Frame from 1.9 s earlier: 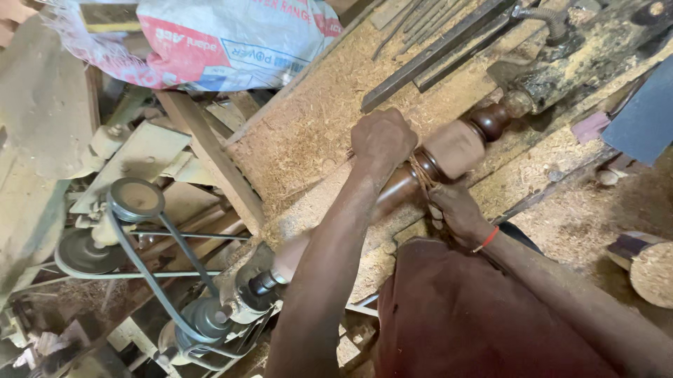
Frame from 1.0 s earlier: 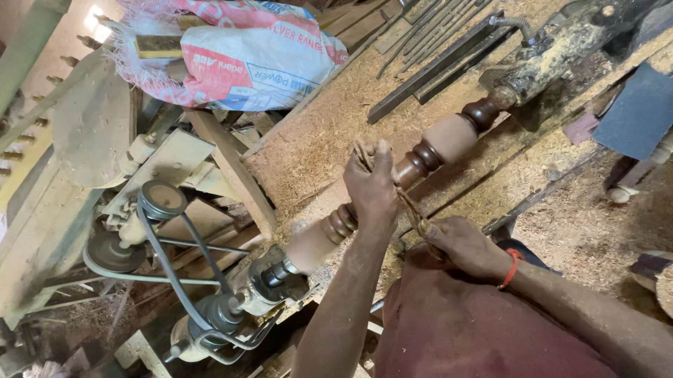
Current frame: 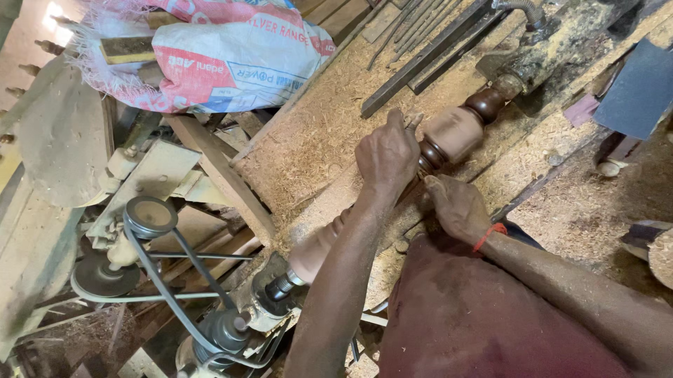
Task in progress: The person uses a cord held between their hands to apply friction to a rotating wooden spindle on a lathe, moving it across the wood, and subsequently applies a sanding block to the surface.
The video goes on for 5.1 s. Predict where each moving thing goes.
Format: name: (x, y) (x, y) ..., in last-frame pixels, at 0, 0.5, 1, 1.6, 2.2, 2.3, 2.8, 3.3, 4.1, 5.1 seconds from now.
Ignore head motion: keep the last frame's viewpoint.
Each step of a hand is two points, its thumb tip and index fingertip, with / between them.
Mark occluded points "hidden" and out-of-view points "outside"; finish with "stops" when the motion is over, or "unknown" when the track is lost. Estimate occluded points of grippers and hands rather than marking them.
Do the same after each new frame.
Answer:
brown twisted cord: (422, 174) (420, 178) (421, 180) (422, 179) (422, 179) (422, 179) (422, 178) (416, 186) (420, 185) (418, 193)
left hand: (401, 128)/(399, 118) (396, 133)/(398, 131) (400, 128)/(395, 128) (398, 132)/(397, 134) (398, 134)/(397, 139) (399, 135)/(399, 141) (396, 133)/(400, 139) (398, 140)/(400, 147) (405, 141)/(400, 159) (403, 149)/(398, 170)
right hand: (433, 182)/(434, 197) (431, 185)/(431, 193) (430, 184)/(436, 198) (430, 185)/(435, 195) (432, 186)/(431, 188) (431, 186)/(428, 188) (427, 188)/(431, 190) (421, 186)/(425, 213) (430, 188)/(438, 210) (423, 198)/(434, 217)

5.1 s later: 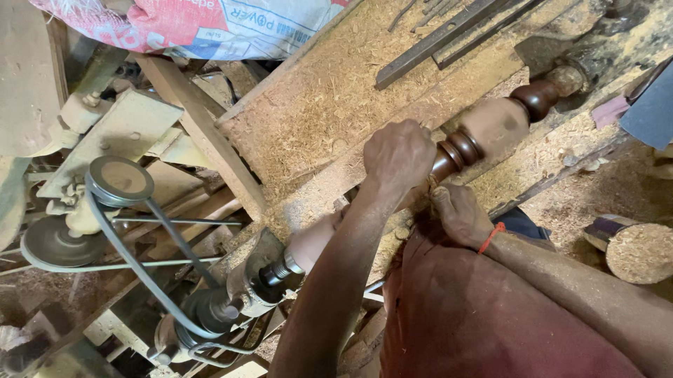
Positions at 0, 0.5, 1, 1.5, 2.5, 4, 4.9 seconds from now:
brown twisted cord: (432, 181) (432, 186) (428, 189) (434, 182) (443, 162) (423, 174) (417, 182)
left hand: (424, 132)/(415, 155) (420, 141)/(414, 156) (421, 140)/(415, 156) (432, 135)/(417, 149) (434, 110)/(422, 132) (420, 130)/(410, 145) (417, 138)/(408, 156)
right hand: (436, 187)/(442, 206) (435, 194)/(437, 211) (434, 195)/(434, 212) (436, 189)/(437, 207) (450, 173)/(447, 186) (432, 185)/(413, 210) (423, 195)/(404, 203)

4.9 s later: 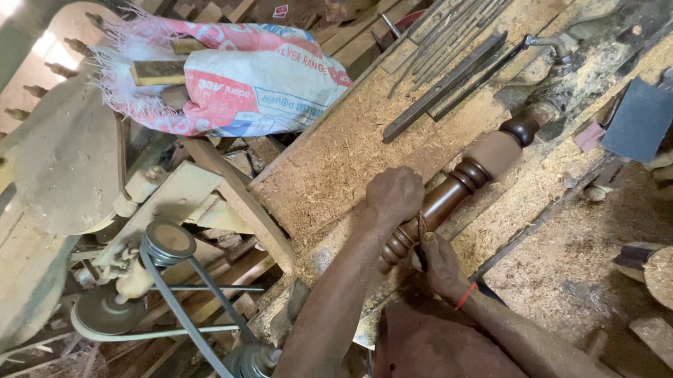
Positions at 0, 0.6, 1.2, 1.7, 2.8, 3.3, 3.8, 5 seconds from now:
left hand: (415, 185)/(410, 201) (421, 179)/(419, 195) (411, 185)/(407, 201) (409, 188)/(403, 204) (399, 202)/(390, 214) (395, 198)/(392, 211) (397, 198)/(395, 212) (401, 201)/(402, 215)
right hand: (430, 234)/(414, 245) (437, 229)/(424, 239) (433, 233)/(429, 249) (431, 232)/(426, 237) (425, 238)/(424, 259) (429, 232)/(431, 245) (432, 234)/(434, 232) (442, 227)/(445, 228)

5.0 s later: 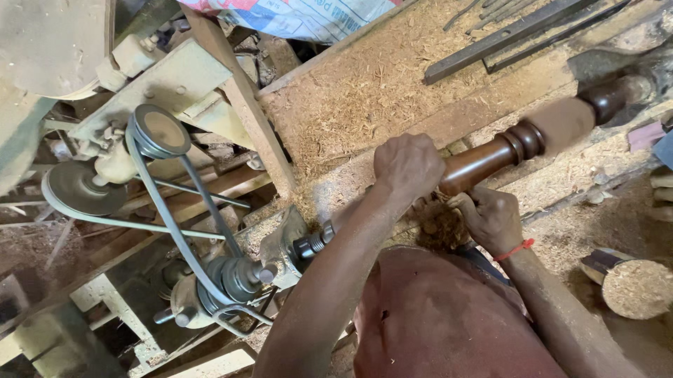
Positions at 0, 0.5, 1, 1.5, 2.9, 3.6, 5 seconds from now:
brown twisted cord: (440, 196) (461, 184) (448, 190) (442, 192) (431, 187) (458, 207) (423, 189)
left hand: (427, 154)/(423, 170) (441, 145)/(439, 159) (440, 154)/(431, 166) (437, 149)/(429, 166) (432, 150)/(420, 168) (480, 161)/(467, 171) (416, 150)/(416, 145)
right hand: (458, 194)/(460, 196) (475, 184)/(472, 181) (462, 193)/(458, 193) (455, 196)/(451, 198) (436, 199)/(440, 210) (479, 210)/(465, 246) (432, 198)/(429, 223)

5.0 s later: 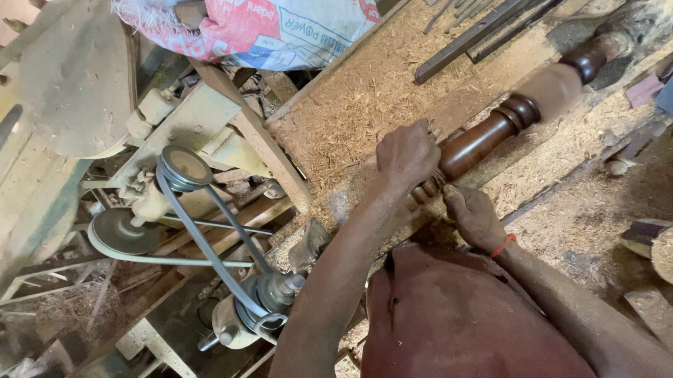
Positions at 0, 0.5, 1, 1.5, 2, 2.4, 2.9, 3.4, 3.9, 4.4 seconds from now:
brown twisted cord: (440, 178) (439, 182) (439, 184) (436, 177) (458, 160) (437, 173) (430, 176) (428, 178) (426, 171) (442, 168)
left hand: (424, 143)/(423, 139) (429, 145)/(425, 152) (430, 142)/(427, 148) (426, 139)/(422, 144) (431, 103)/(429, 99) (412, 136)/(417, 138) (414, 143)/(415, 145) (417, 140)/(413, 145) (410, 133)/(406, 134) (421, 109)/(422, 108)
right hand: (450, 185)/(453, 210) (447, 187)/(449, 208) (449, 187)/(449, 208) (449, 180)/(446, 204) (478, 170)/(480, 196) (449, 190)/(458, 212) (438, 190)/(445, 213) (440, 191)/(435, 207) (432, 180)/(432, 199) (464, 182)/(468, 206)

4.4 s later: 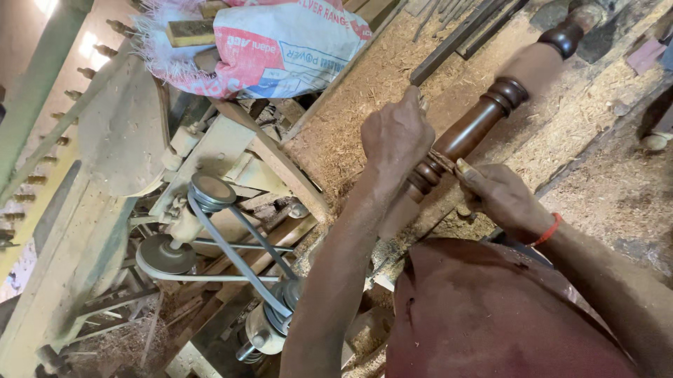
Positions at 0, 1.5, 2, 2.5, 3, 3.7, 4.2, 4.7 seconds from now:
brown twisted cord: (442, 161) (426, 183) (427, 180) (424, 177) (425, 171) (429, 177) (422, 188) (421, 187)
left hand: (412, 109)/(414, 107) (404, 144)/(404, 143) (401, 149)/(400, 145) (405, 146)/(403, 146) (406, 123)/(402, 121) (404, 141)/(409, 131) (403, 148)/(408, 148) (404, 144)/(406, 142)
right hand: (466, 171)/(473, 194) (438, 189)/(445, 204) (441, 184)/(442, 196) (435, 185)/(438, 211) (446, 177)/(449, 199) (449, 187)/(457, 212) (433, 197)/(437, 215) (432, 194)/(436, 210)

